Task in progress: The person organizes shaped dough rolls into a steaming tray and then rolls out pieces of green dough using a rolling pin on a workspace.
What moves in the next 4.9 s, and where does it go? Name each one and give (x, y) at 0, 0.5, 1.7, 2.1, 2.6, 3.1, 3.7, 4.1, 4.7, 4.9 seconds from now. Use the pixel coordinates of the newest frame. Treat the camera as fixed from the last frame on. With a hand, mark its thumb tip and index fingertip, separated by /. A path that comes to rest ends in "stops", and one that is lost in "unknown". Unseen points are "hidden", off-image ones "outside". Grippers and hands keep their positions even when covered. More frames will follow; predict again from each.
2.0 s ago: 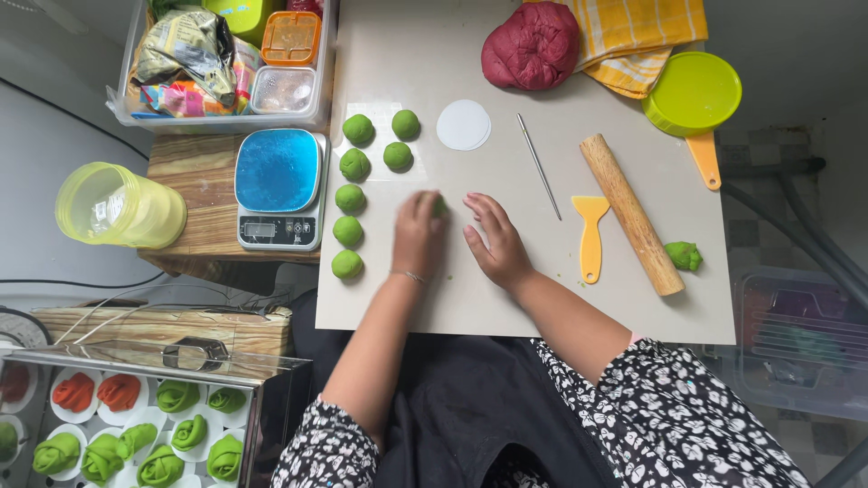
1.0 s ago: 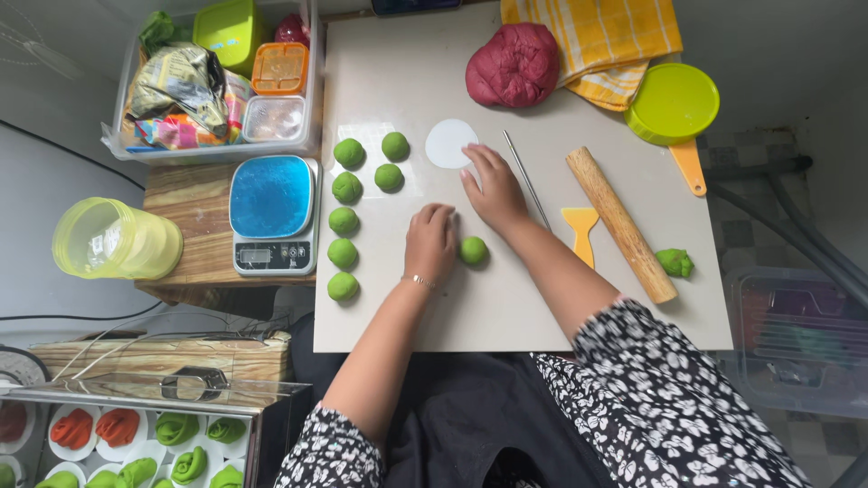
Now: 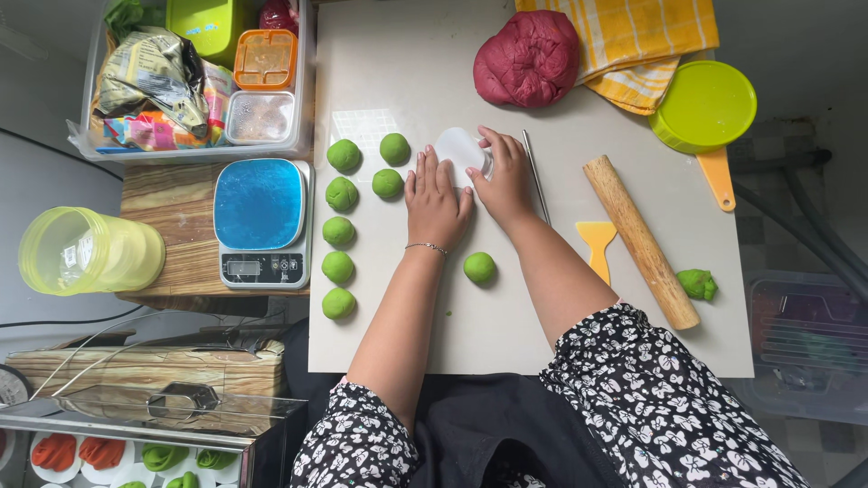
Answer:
thin metal rod: (537, 180) (537, 180) (537, 180) (537, 180) (554, 174) (574, 173) stops
stack of white paper circles: (460, 155) (466, 149) (450, 143) stops
white paper circle: hidden hidden (465, 135) (477, 127) (511, 127) (521, 127) (522, 120) (538, 121) (524, 183) (559, 167)
white paper circle: hidden hidden hidden hidden hidden hidden (476, 181) (487, 201) (505, 204) (527, 209)
white paper circle: hidden hidden hidden (461, 182) (457, 193) (457, 187) (461, 188) (463, 208) (467, 212) (483, 216)
white paper circle: hidden hidden hidden (458, 146) (458, 169) (464, 171) (463, 178) stops
left hand: (469, 191)/(447, 165) (469, 193)/(452, 171) (443, 179)/(422, 148) (445, 181)/(434, 155) (445, 177)/(433, 158) (457, 183)/(436, 159) (468, 186)/(438, 154) (477, 204)/(444, 158) stops
right hand: (470, 172)/(480, 130) (493, 151)/(500, 130) (486, 142)/(489, 138) (492, 139)/(497, 139) (530, 142)/(531, 141) (546, 138)/(547, 135) (544, 132)/(543, 133) (561, 138)/(556, 136) (547, 188)/(546, 185) (585, 180)/(574, 186)

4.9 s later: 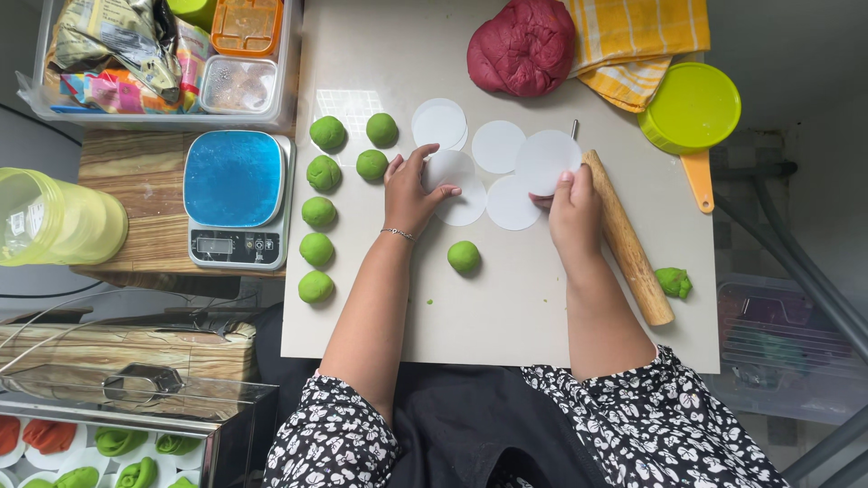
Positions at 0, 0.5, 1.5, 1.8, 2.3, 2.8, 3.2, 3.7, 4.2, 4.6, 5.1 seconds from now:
thin metal rod: (568, 169) (564, 191) (575, 173) stops
stack of white paper circles: (438, 125) (438, 125) (438, 125) (438, 125) (412, 106) stops
white paper circle: (548, 161) (573, 147) (553, 151) stops
white paper circle: (460, 199) (460, 199) (460, 199) (460, 199) (460, 199) (460, 199) (477, 210) (476, 202) stops
white paper circle: (449, 174) (452, 172) (445, 163) (448, 161) (452, 158) (448, 151) stops
left hand: (464, 193)/(437, 148) (445, 176)/(448, 159) (436, 176)/(440, 158) (439, 177)/(444, 158) (446, 176)/(447, 153) (446, 174)/(445, 149) (458, 189)/(460, 161) (464, 198)/(471, 181) (462, 198)/(467, 180) (443, 207)/(457, 187) (454, 318)/(443, 279)
right hand: (573, 176)/(561, 182) (597, 166)/(592, 169) (550, 170)/(566, 161) (550, 163)/(547, 157) (543, 166)/(540, 161) (545, 173)/(543, 160) (546, 176)/(544, 163) (521, 191)/(528, 179) (534, 193)/(531, 189) (594, 164)/(584, 158) (628, 223)/(629, 210)

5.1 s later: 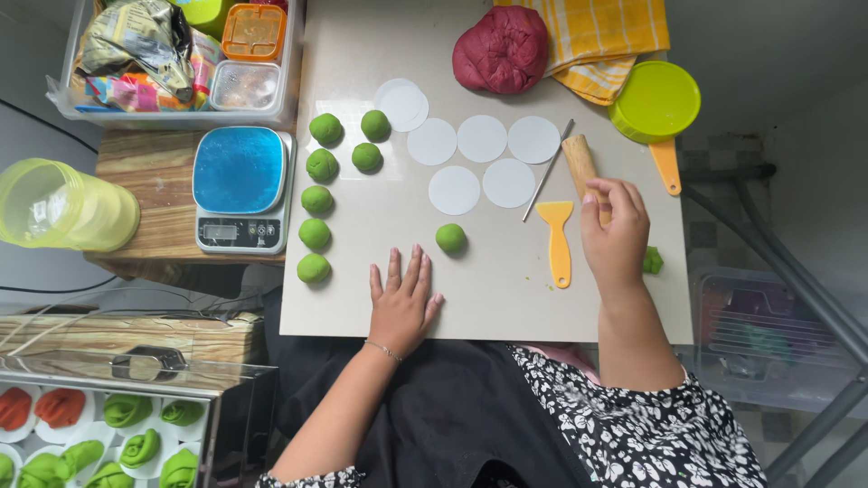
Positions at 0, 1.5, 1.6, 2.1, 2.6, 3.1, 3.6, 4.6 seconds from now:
left hand: (439, 294)/(429, 259) (432, 331)/(416, 298) (430, 332)/(414, 300) (406, 339)/(413, 309) (401, 322)/(406, 318) (393, 309)/(396, 308) (374, 274)/(372, 283) (359, 281)/(345, 302)
right hand: (592, 197)/(592, 184) (497, 317)/(510, 275) (496, 316)/(509, 276) (495, 317)/(507, 276) (497, 313)/(508, 272) stops

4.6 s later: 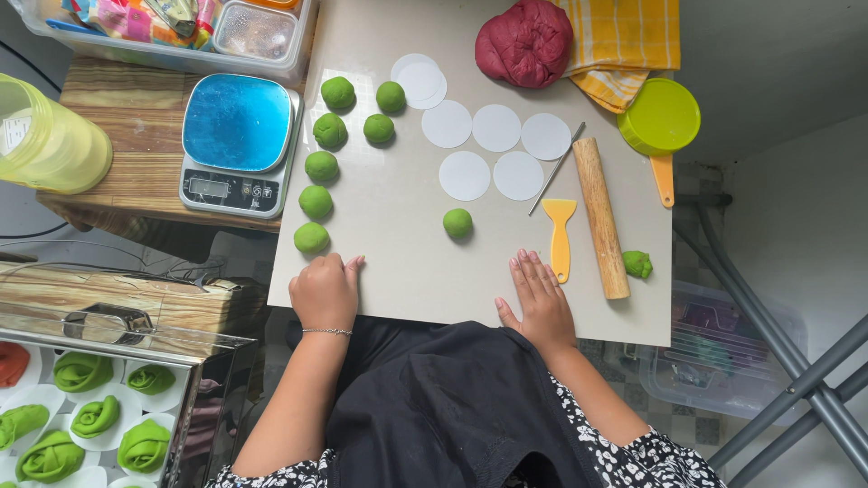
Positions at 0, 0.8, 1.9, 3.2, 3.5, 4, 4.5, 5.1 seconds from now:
green dough ball: (457, 222) (457, 222) (458, 220) (447, 224) (480, 223) (449, 228) (443, 251) (441, 246)
wooden rolling pin: (599, 218) (599, 218) (599, 217) (563, 267) (572, 268) (572, 270) (521, 257) (445, 256)
left hand: (359, 258)/(341, 279) (351, 253)/(333, 278) (461, 243)/(470, 217) (484, 214)/(466, 191) (520, 226)/(512, 200) (464, 206)/(468, 173) (410, 258)/(404, 225) (421, 227)/(408, 201)
right hand: (497, 301)/(510, 262) (499, 301)/(511, 262) (592, 252)/(593, 232) (573, 285)/(573, 269) (581, 288)/(587, 274) (580, 290)/(587, 277) (536, 273)/(535, 253) (446, 262)/(449, 246)

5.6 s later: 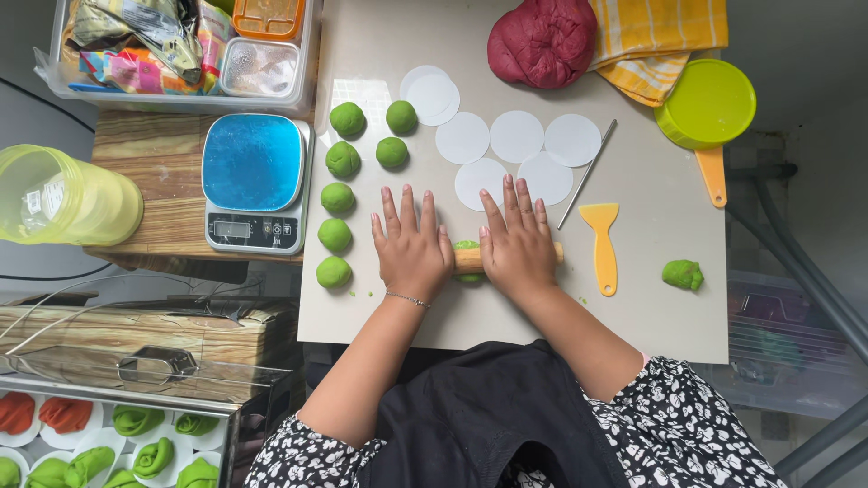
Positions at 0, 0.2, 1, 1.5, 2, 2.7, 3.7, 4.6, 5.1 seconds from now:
wooden rolling pin: (472, 258) (471, 245) (480, 276) (478, 269) (476, 225) (477, 261) (478, 257) (485, 293) (473, 247)
left hand: (441, 230)/(429, 196) (442, 208)/(430, 170) (450, 270)/(439, 232) (460, 255)/(436, 217) (455, 168)/(444, 130) (456, 229)/(433, 200) (482, 235)/(436, 193) (460, 306)/(446, 273) (450, 214)/(423, 175)
right hand: (485, 231)/(483, 194) (487, 210)/(486, 174) (491, 274)/(508, 236) (489, 257)/(507, 219) (493, 165)/(507, 124) (489, 232)/(507, 190) (485, 228)/(492, 188) (488, 309)/(507, 264) (486, 211)/(498, 170)

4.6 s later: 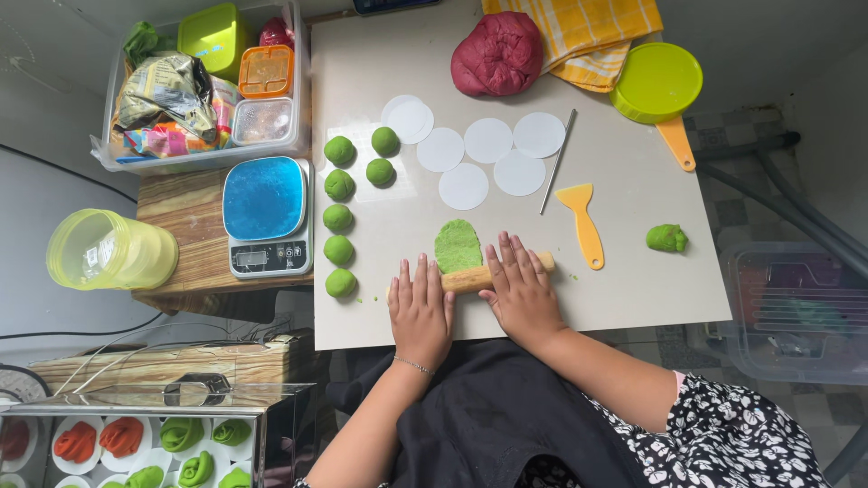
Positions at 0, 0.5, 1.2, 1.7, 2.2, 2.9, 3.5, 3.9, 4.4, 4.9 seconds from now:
wooden rolling pin: (472, 278) (458, 240) (456, 233) (463, 268) (467, 274) (452, 210) (459, 251) (461, 263) (455, 233) (447, 214)
left hand: (451, 292)/(435, 264) (433, 213)/(404, 183) (424, 206)/(403, 174) (437, 276)/(423, 246) (448, 295)/(423, 260) (419, 167)/(404, 125) (442, 242)/(421, 209) (448, 271)/(429, 237) (426, 247)/(429, 230) (423, 222)/(419, 219)
right hand: (478, 293)/(488, 247) (465, 205)/(469, 167) (455, 193)/(465, 154) (476, 271)/(482, 231) (474, 285)/(485, 241) (459, 147)/(459, 109) (469, 227)/(483, 189) (473, 255)/(486, 215) (468, 198)/(472, 169) (461, 213)/(465, 200)

